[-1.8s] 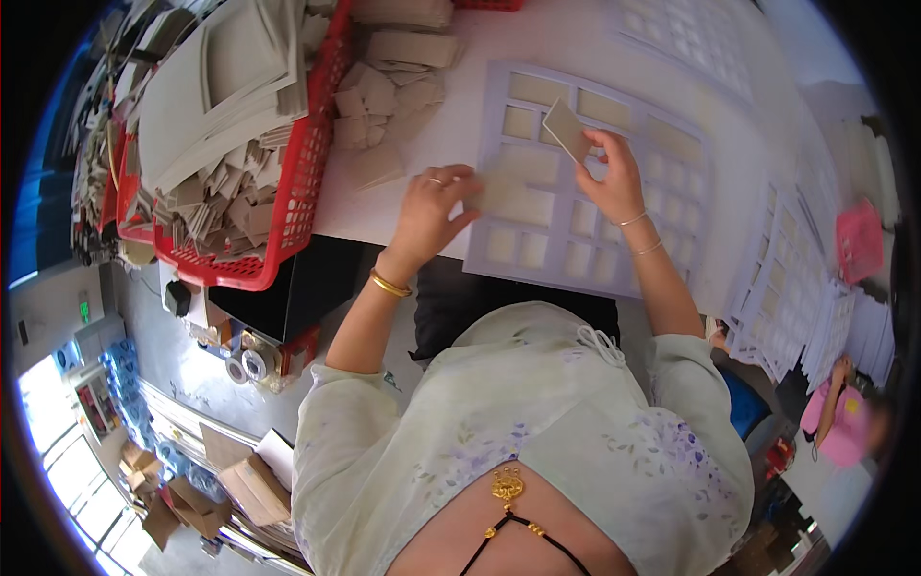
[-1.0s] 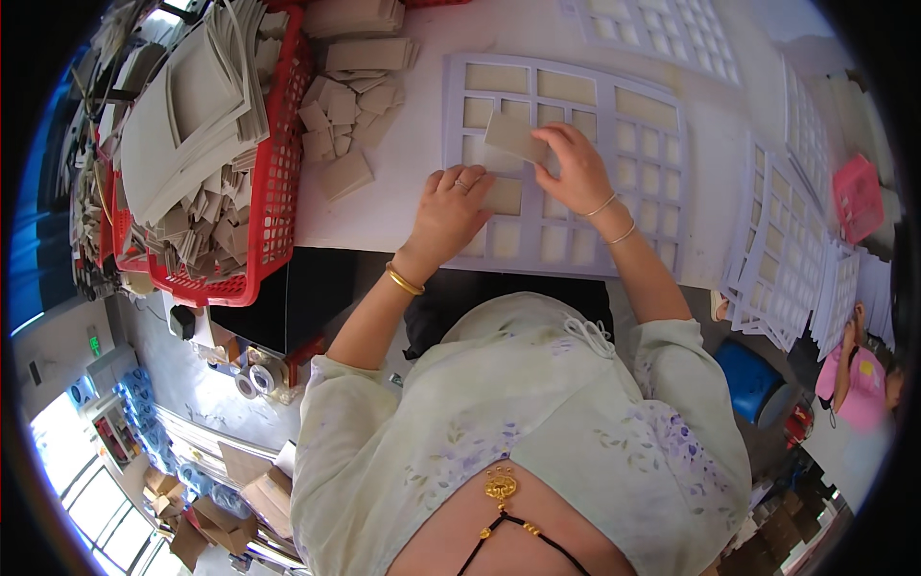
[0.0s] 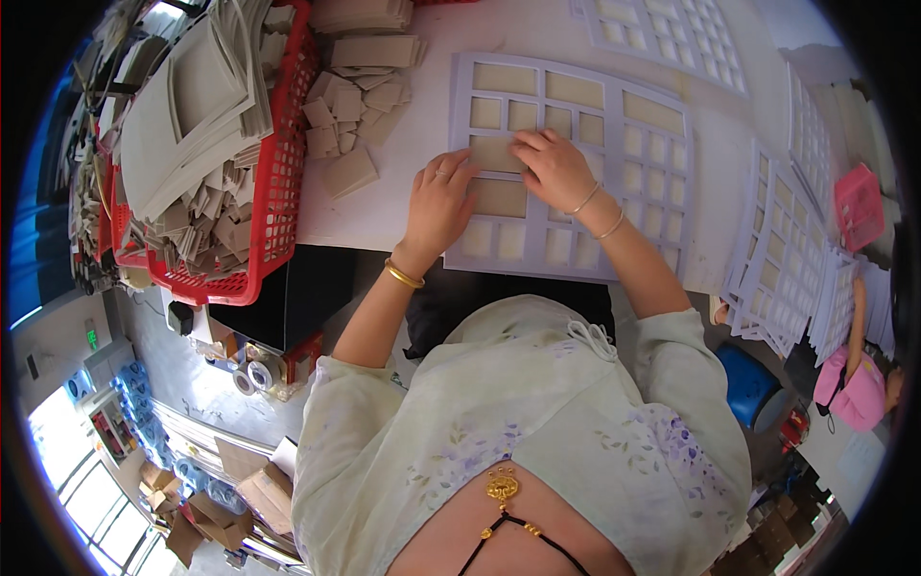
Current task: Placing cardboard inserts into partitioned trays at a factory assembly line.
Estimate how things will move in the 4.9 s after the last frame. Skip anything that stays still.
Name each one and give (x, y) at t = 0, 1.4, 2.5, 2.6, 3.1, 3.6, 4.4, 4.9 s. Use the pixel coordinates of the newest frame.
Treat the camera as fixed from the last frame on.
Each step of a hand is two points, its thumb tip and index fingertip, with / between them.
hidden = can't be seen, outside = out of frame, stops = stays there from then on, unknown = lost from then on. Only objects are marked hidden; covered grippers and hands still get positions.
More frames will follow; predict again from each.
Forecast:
small cardboard insert: hidden hidden (516, 227) (511, 237) (507, 241) stops
left hand: (472, 193)/(475, 171) (372, 90)/(376, 79) (455, 227)/(457, 209) (460, 236)/(463, 218) (466, 232)/(465, 222) (462, 239)/(466, 230) (462, 266)/(436, 209) (462, 264)/(439, 211)
right hand: (530, 169)/(517, 150) (531, 176)/(523, 163) (532, 223)/(530, 215) (529, 233)/(524, 224) (521, 234)/(518, 224) (520, 241)/(518, 232) (667, 244)/(693, 234) (695, 268)/(702, 261)

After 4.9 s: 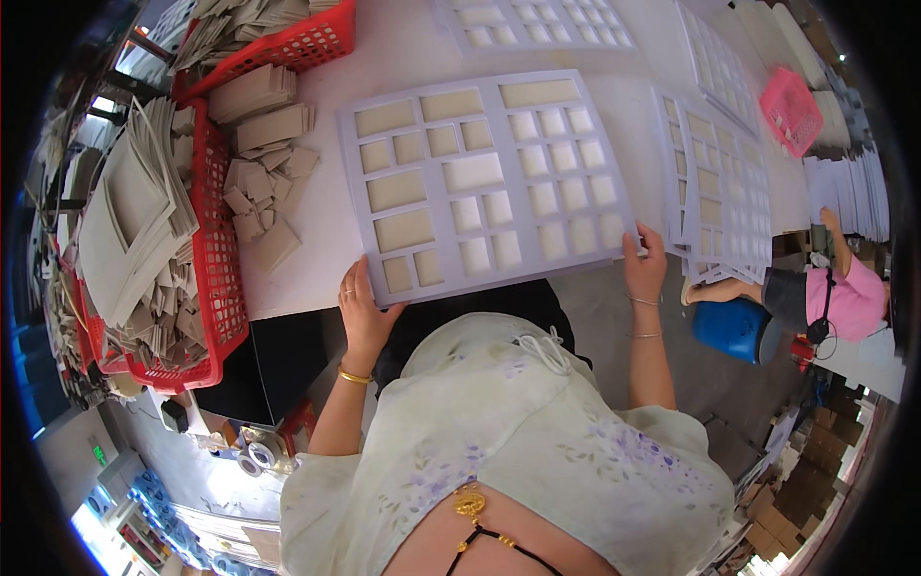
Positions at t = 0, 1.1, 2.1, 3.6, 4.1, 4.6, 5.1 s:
lavender partitioned tray: (479, 180) (711, 176) (725, 173) stops
long cardboard insert: hidden (268, 130) (265, 132) (523, 90) stops
left hand: (402, 301)/(364, 258) (402, 301)/(370, 258) (383, 267)/(365, 242) (380, 268)/(364, 241) (379, 270)/(363, 242) (388, 266)/(369, 239) (350, 282)/(329, 257)
right hand: (628, 233)/(634, 223) (730, 155)/(745, 157) (311, 136)/(301, 107) (562, 105)/(546, 78) (563, 112)/(553, 100) (563, 111)/(559, 105) (508, 60)/(503, 45)

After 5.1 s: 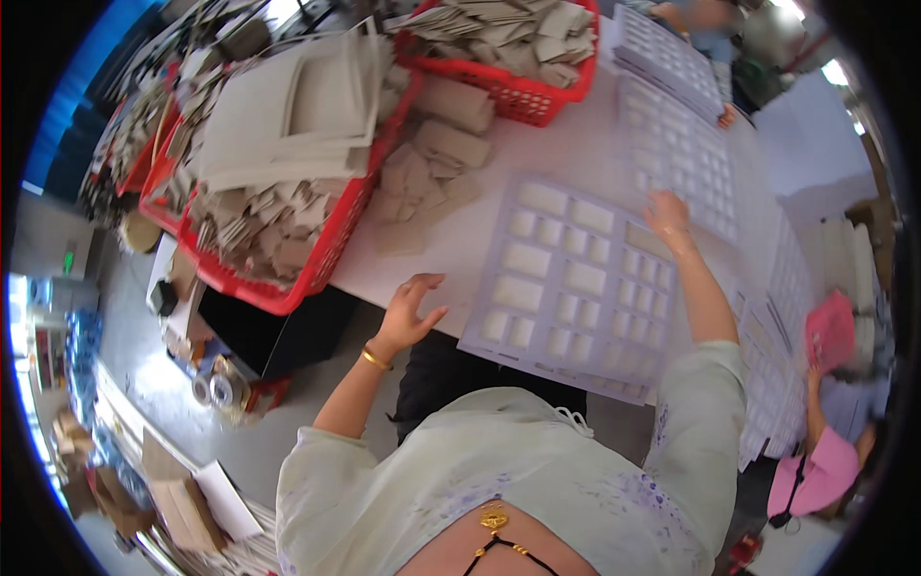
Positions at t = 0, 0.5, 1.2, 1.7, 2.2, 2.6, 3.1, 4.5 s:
long cardboard insert: hidden hidden hidden (535, 186) (558, 254) (566, 239) (558, 214) (542, 200)
long cardboard insert: hidden hidden hidden hidden hidden (565, 215) (592, 232) (584, 218)
left hand: (445, 310)/(442, 279) (465, 310)/(463, 284) (466, 314)/(465, 289) (474, 245)/(471, 234) (535, 244)/(531, 228) (540, 219)/(533, 214) (529, 196)/(524, 200) (514, 212)/(518, 208)
right hand: (647, 209)/(649, 195) (528, 71)/(539, 60) (547, 63)/(542, 51) (570, 187)/(566, 173) (575, 268)/(583, 267) (582, 250)/(585, 242) (592, 235)/(589, 223) (601, 233)/(597, 224)

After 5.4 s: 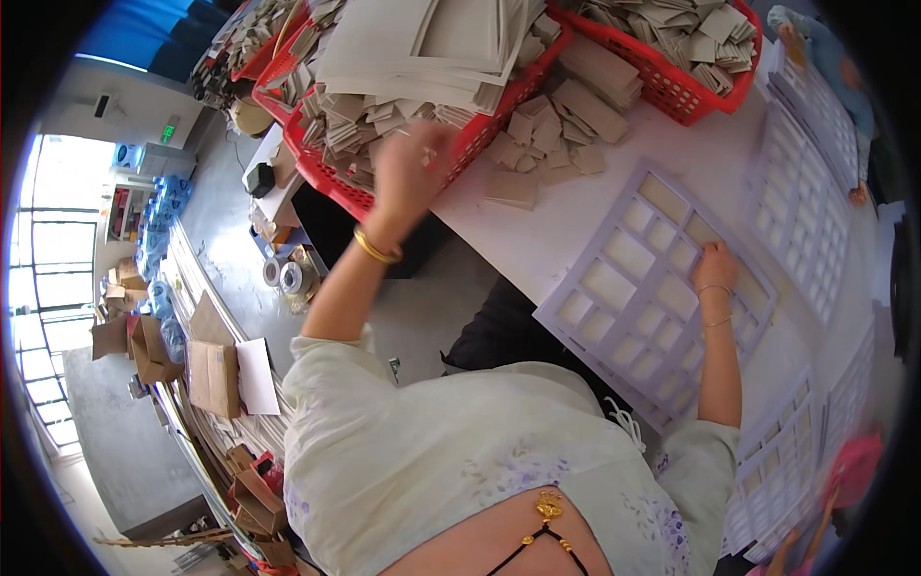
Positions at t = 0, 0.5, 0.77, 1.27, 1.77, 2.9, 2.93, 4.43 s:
small cardboard insert with dark spot: hidden (394, 158) (448, 154) (619, 236) (632, 212) stops
small cardboard insert: hidden hidden hidden (635, 246) (676, 233) (655, 232) stops
left hand: (450, 142)/(450, 133) (387, 158)/(376, 146) (442, 163)/(428, 150) (620, 234)/(620, 228) (629, 200)/(634, 193) (593, 221)/(606, 222) (584, 224)/(598, 224) (538, 213)/(538, 202)
right hand: (705, 261)/(705, 252) (705, 261)/(706, 247) (685, 242)/(701, 223) (634, 253)/(638, 250) (685, 244)/(691, 233) (655, 250)/(653, 238) (654, 252)/(651, 239) (597, 242)/(619, 206)

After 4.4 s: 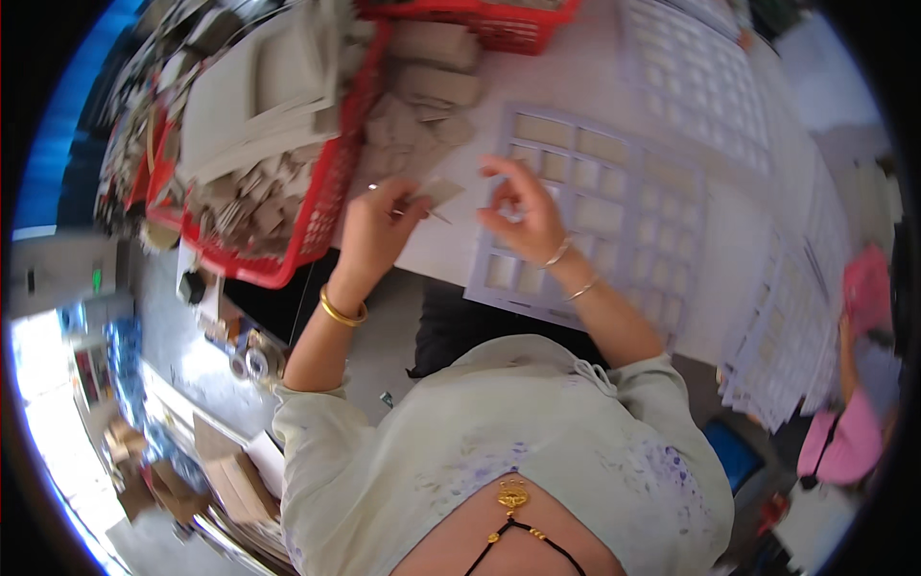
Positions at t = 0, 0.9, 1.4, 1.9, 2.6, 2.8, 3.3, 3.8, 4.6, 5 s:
small cardboard insert: (436, 194) (580, 177) stops
small cardboard insert: (436, 215) (640, 185) (612, 185) stops
large cardboard insert: (397, 190) (397, 190) (397, 190) (397, 190) (403, 191) (403, 190) (410, 202) (429, 198) (564, 190) (530, 197)
large cardboard insert: hidden hidden hidden hidden hidden hidden hidden (388, 197) (524, 237) (523, 235)
left hand: (420, 203)/(416, 194) (571, 165)/(572, 162) (569, 177)/(579, 178) (459, 220)/(468, 216) (392, 214)/(380, 183) (390, 214)/(377, 184) (399, 224)/(386, 194) (398, 222)/(373, 198) (498, 247)/(510, 217) (493, 259)/(502, 240)
right hand: (489, 204)/(494, 160) (645, 185)/(645, 178) (610, 180)/(610, 174) (611, 203)/(604, 192) (617, 199)/(608, 186) (617, 197)/(609, 185) (443, 199)/(441, 170) (451, 208)/(453, 189) (581, 190)/(581, 174) (549, 192)/(551, 184)

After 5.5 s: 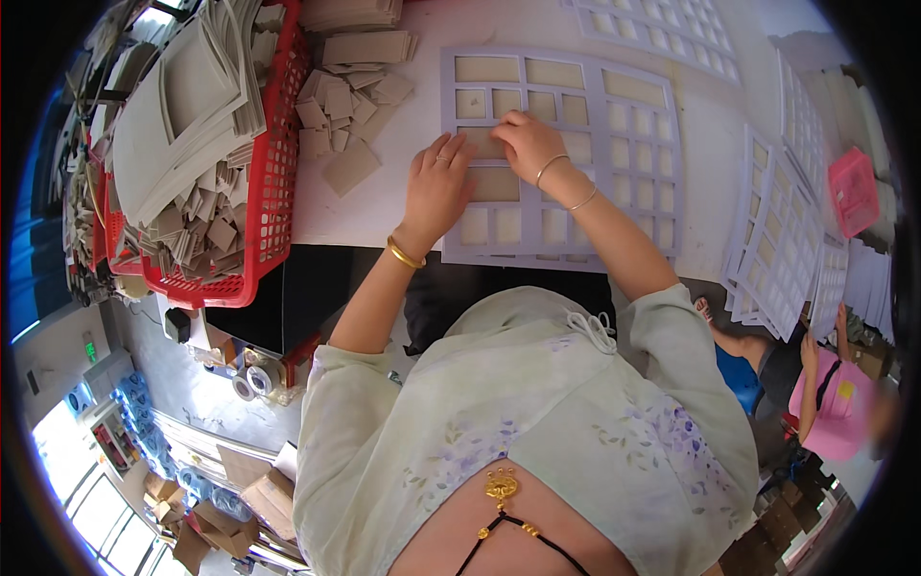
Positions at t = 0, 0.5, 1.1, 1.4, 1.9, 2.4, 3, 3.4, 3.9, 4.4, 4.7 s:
long cardboard insert: (635, 86) (635, 86) (635, 86) (635, 86) (635, 86) (635, 86) (635, 86) (635, 86) (633, 86) (624, 85) (633, 66)
small cardboard insert: hidden hidden (395, 94) (393, 87) (420, 73) (543, 195) (505, 224) (503, 225) stops
small cardboard insert: hidden hidden hidden hidden hidden (398, 108) (470, 225) (474, 226) (472, 223) (459, 223) (464, 225)
left hand: (468, 179)/(473, 155) (467, 177)/(472, 156) (400, 115)/(384, 81) (400, 110)/(372, 71) (401, 116)/(394, 86) (399, 111)/(400, 102) (464, 210)/(470, 202) (461, 227)/(468, 214) (461, 249)/(469, 229) (461, 254)/(441, 199) (459, 251)/(439, 197)
right hand: (509, 143)/(496, 137) (512, 168)/(501, 159) (401, 93)/(403, 83) (402, 101)/(406, 92) (436, 70)/(429, 67) (554, 187)/(551, 180) (510, 214)/(507, 205) (512, 229)/(506, 216) (521, 245)/(507, 228) (667, 238)/(673, 238) (704, 238)/(695, 230)

